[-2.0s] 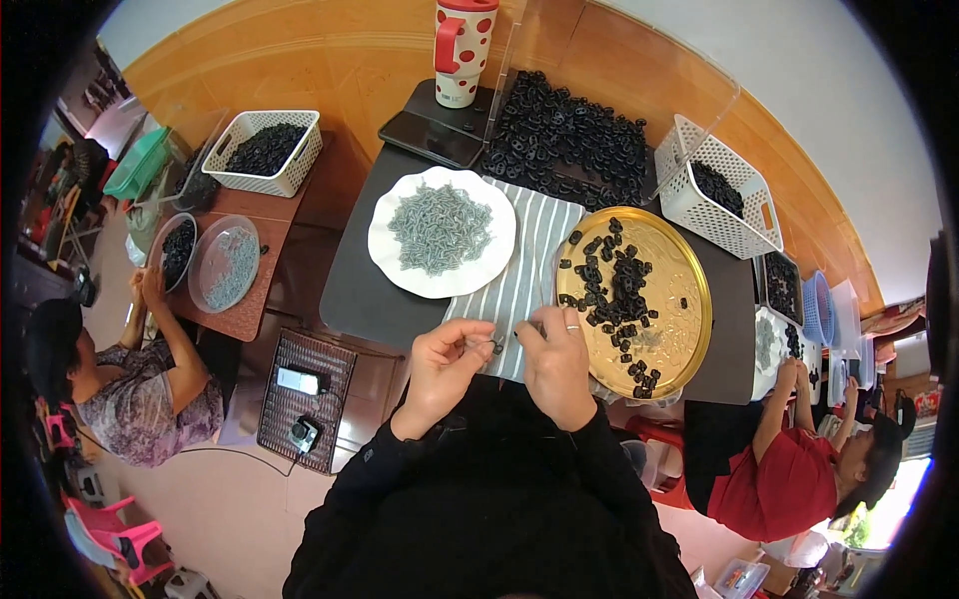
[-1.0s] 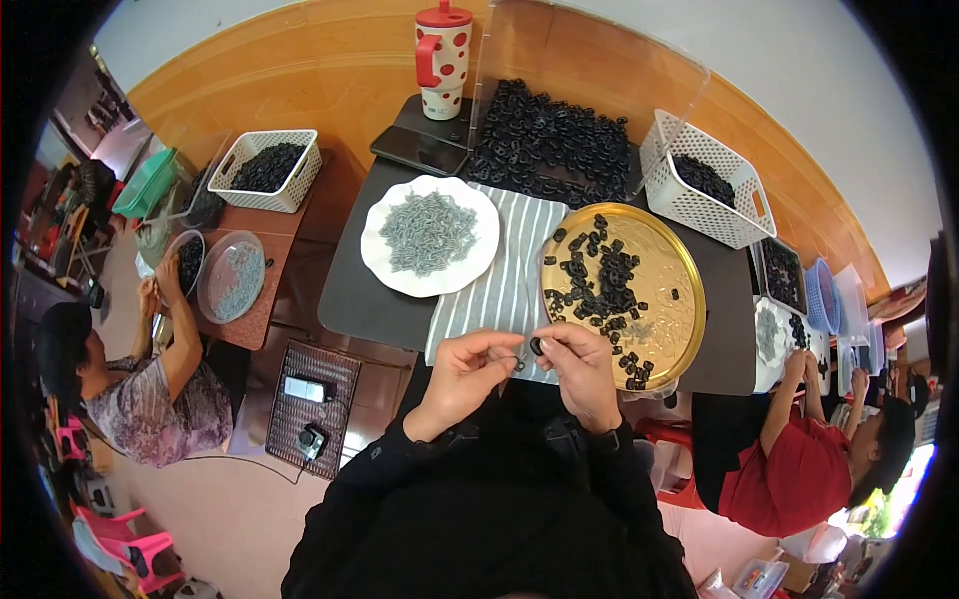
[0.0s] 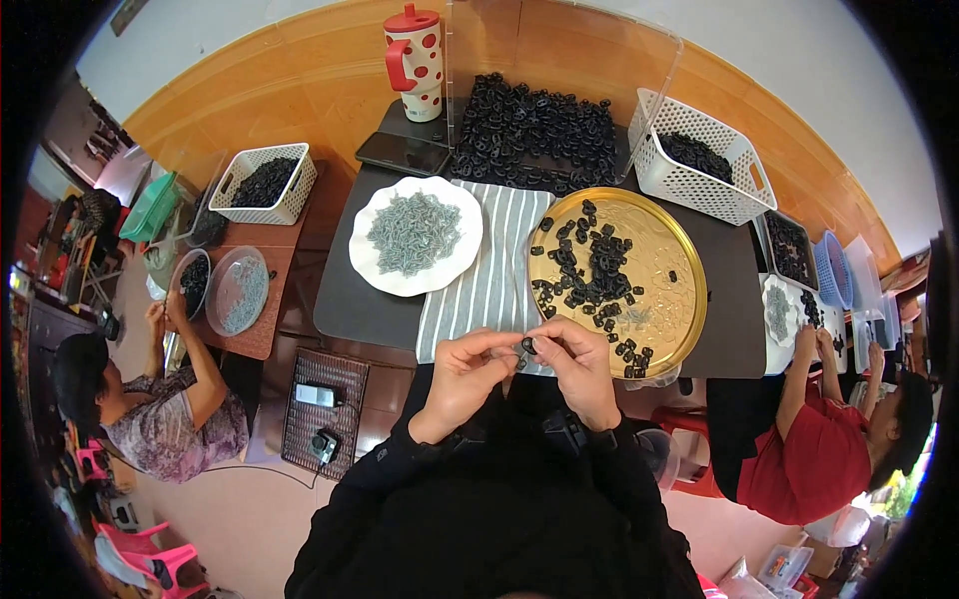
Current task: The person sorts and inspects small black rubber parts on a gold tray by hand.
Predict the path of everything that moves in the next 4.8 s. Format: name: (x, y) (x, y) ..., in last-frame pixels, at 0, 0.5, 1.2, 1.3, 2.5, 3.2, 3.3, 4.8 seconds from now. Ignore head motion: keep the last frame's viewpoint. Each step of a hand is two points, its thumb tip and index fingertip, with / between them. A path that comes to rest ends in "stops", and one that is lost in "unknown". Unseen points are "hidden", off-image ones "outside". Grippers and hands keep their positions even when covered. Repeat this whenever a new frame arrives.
black oval plastic part: (529, 346) (523, 346) (525, 344) (525, 344) (522, 351) (529, 365) (529, 366) hidden
left hand: (513, 363)/(523, 336) (511, 358)/(518, 336) (513, 357)/(519, 334) (513, 358)/(519, 334) (511, 361)/(516, 338) (519, 376)/(525, 355) (519, 376)/(525, 355) (511, 361)/(518, 344)
right hand: (538, 340)/(530, 337) (534, 343)/(527, 339) (537, 351)/(529, 337) (537, 351)/(529, 337) (525, 364)/(529, 338) (533, 374)/(540, 353) (533, 375)/(540, 353) (669, 236)/(661, 225)

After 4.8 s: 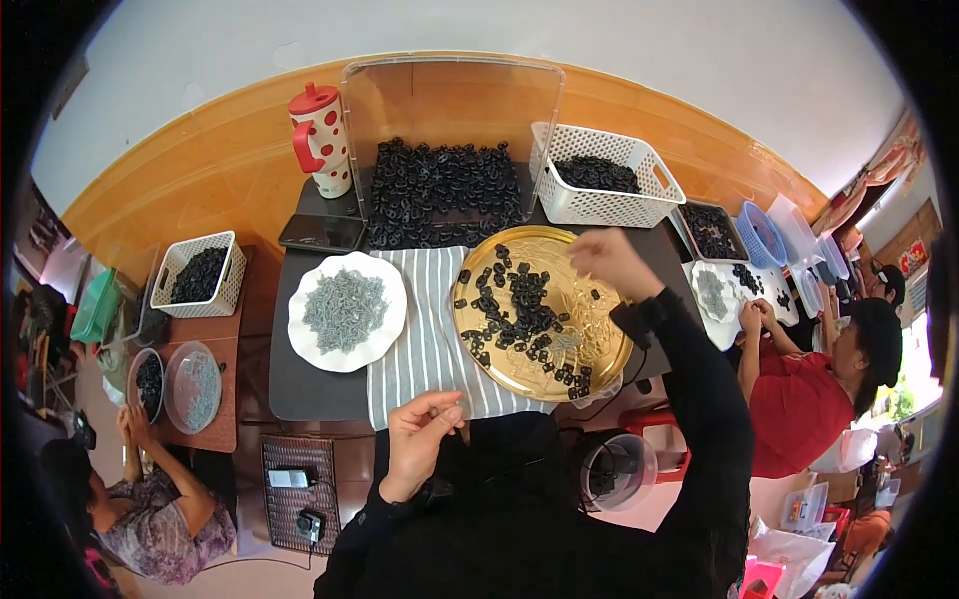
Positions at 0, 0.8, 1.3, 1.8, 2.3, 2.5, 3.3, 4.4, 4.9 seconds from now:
black oval plastic part: hidden (517, 387) (526, 404) (468, 385) (469, 387) (463, 382) stops
left hand: (457, 412)/(460, 395) (496, 400)/(508, 389) (520, 419)/(528, 396) (467, 395)/(478, 378) (466, 394)/(475, 379) (460, 392)/(468, 375) (535, 379)/(534, 370) (517, 391)/(527, 367) (502, 395)/(505, 368)
right hand: (582, 258)/(573, 250) (536, 388)/(532, 379) (541, 420)/(538, 406) (591, 368)/(588, 362) (543, 398)/(537, 385) (545, 385)/(539, 375) (581, 368)/(578, 365) (542, 382)/(540, 380) (522, 387)/(519, 387)

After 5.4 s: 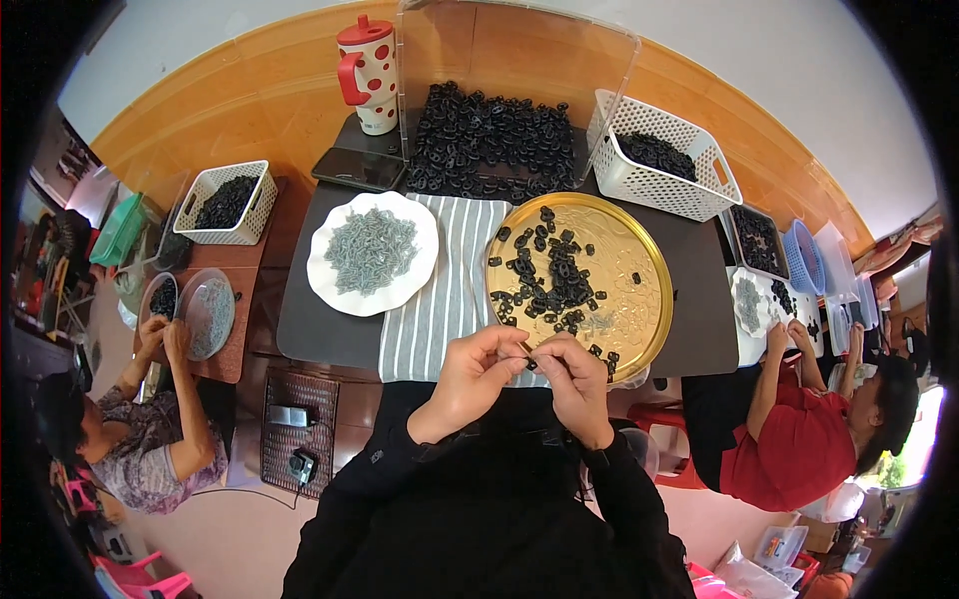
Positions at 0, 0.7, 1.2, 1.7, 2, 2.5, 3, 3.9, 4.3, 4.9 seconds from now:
black oval plastic part: (487, 343) (487, 343) (487, 343) (487, 343) (491, 347) (497, 353) (503, 360) (496, 370) stops
small black clip insert: (530, 364) (525, 367) (527, 366) (449, 359) (452, 362) (461, 364) (492, 382) (495, 382) (494, 377) hidden
left hand: (521, 362)/(529, 337) (516, 363)/(518, 347) (521, 364)/(522, 348) (441, 360)/(438, 340) (445, 363)/(442, 340) (452, 363)/(453, 345) (485, 383)/(494, 352) (485, 381)/(493, 356) (484, 376)/(490, 354) (487, 382)/(493, 361)
right hand: (542, 358)/(537, 357) (534, 362)/(535, 360) (544, 360)/(539, 349) (514, 354)/(510, 335) (502, 350)/(494, 333) (500, 374)/(493, 357) (514, 359)/(504, 349) (507, 366)/(501, 362) (499, 385)/(498, 359) (501, 386)/(503, 359)

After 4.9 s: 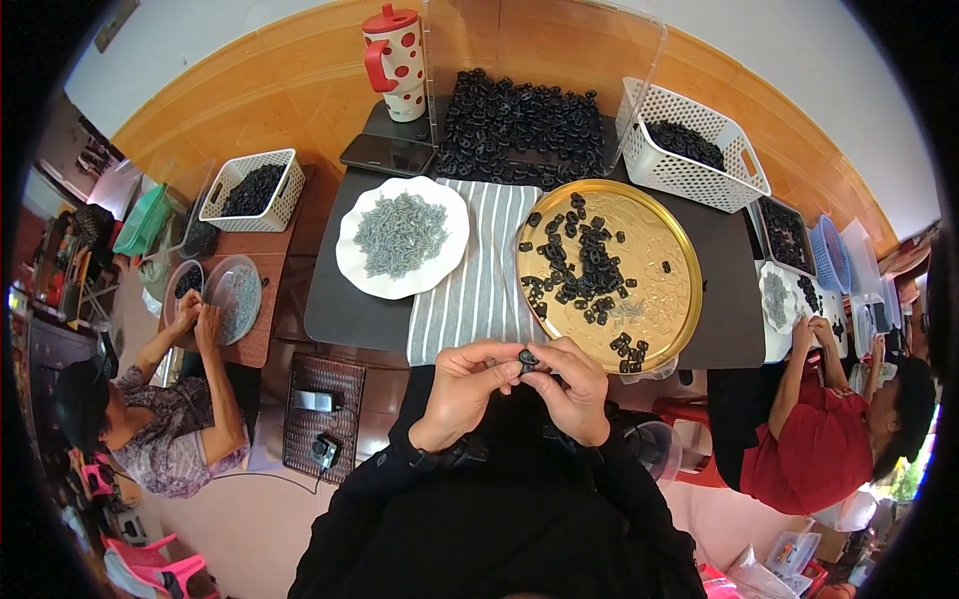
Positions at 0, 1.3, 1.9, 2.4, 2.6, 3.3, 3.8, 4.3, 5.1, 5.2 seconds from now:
black oval plastic part: (527, 358) (531, 365) (544, 374) hidden hidden hidden hidden hidden hidden hidden
black oval plastic part: hidden hidden hidden hidden hidden hidden (608, 296) (550, 359) (508, 327) (506, 322)
left hand: (515, 367)/(521, 346) (522, 374)/(527, 357) (530, 379)/(535, 364) (504, 362)/(509, 341) (505, 363)/(509, 346) (533, 364)/(539, 351) (537, 363)/(545, 345) (541, 358)/(550, 346) (506, 331)/(509, 321) (504, 328)/(507, 317)
right hand: (528, 372)/(532, 344) (532, 376)/(536, 351) (547, 376)/(551, 360) (714, 170)/(713, 155) (645, 266)/(640, 254) (614, 300)/(612, 291) (611, 307)/(611, 299) (588, 363)/(588, 354) (620, 334)/(616, 323) (618, 334)/(614, 323)

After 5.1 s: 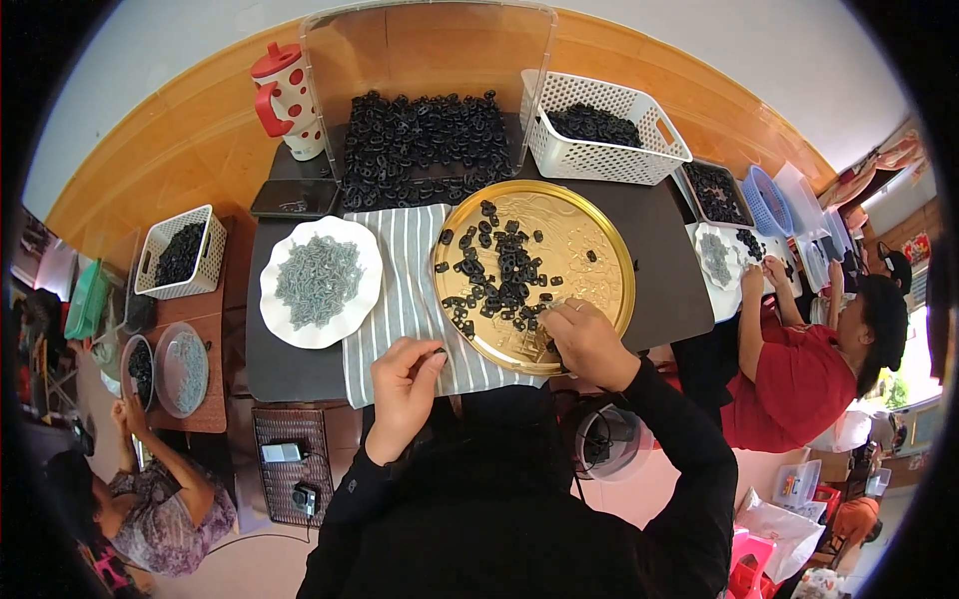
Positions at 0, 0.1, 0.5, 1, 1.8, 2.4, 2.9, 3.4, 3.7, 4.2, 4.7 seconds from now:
small black clip insert: hidden hidden hidden hidden (562, 345) (555, 343) (554, 342) (497, 369) (490, 369) (491, 375) (394, 371)
left hand: (440, 356)/(441, 345) (438, 353)/(439, 342) (499, 357)/(500, 340) (527, 358)/(525, 358) (500, 338)/(499, 336) (496, 325)/(505, 313) (504, 330)/(509, 328) (487, 366)/(499, 341) (480, 368)/(489, 341) (483, 373)/(489, 349) (391, 374)/(387, 347)
right hand: (556, 335)/(549, 324) (555, 335)/(548, 324) (544, 337)/(546, 317) (537, 348)/(548, 328) (556, 346)/(565, 328) (563, 350)/(569, 336) (558, 352)/(568, 335) (511, 355)/(516, 329) (503, 362)/(504, 334) (501, 364)/(497, 342) (506, 340)/(500, 326)

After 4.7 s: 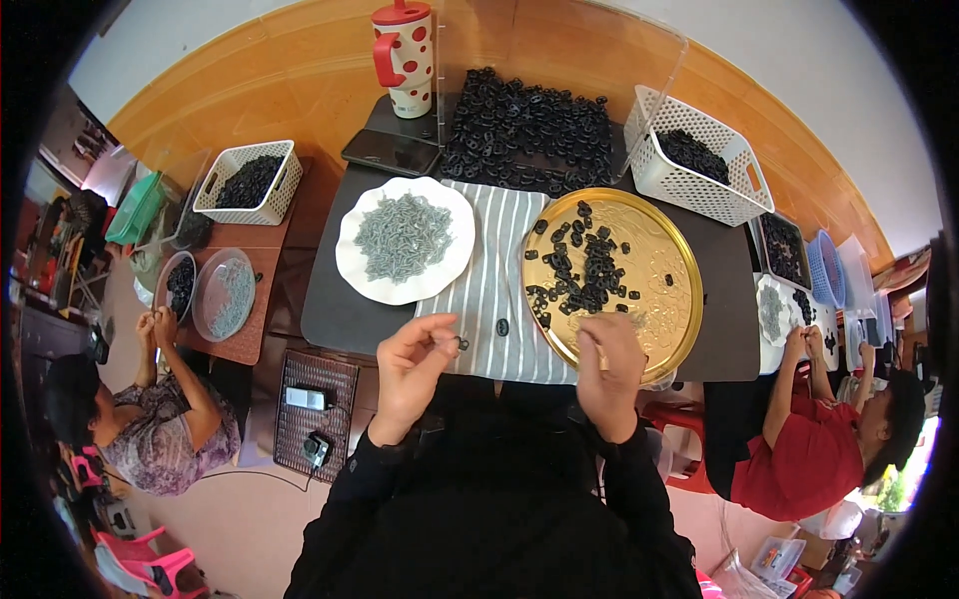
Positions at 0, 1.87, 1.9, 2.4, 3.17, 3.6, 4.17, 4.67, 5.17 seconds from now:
black oval plastic part: (502, 326) (526, 352) (526, 352) (524, 358) (531, 368) (537, 383) hidden hidden hidden
small black clip insert: (463, 344) (519, 369) (519, 369) (523, 368) hidden hidden hidden hidden hidden
left hand: (458, 347)/(461, 319) (508, 366)/(524, 342) (508, 366)/(524, 343) (513, 366)/(523, 345) (519, 378)/(528, 356) (527, 388)/(533, 374) (522, 382)/(531, 350) (520, 379)/(528, 360) (551, 365)/(559, 344)
right hand: (580, 340)/(580, 325) (537, 354)/(532, 342) (537, 354)/(532, 343) (533, 363)/(531, 349) (533, 380)/(537, 354) (538, 387)/(544, 370) (742, 184)/(739, 168) (616, 283)/(619, 272) (613, 324)/(617, 324)

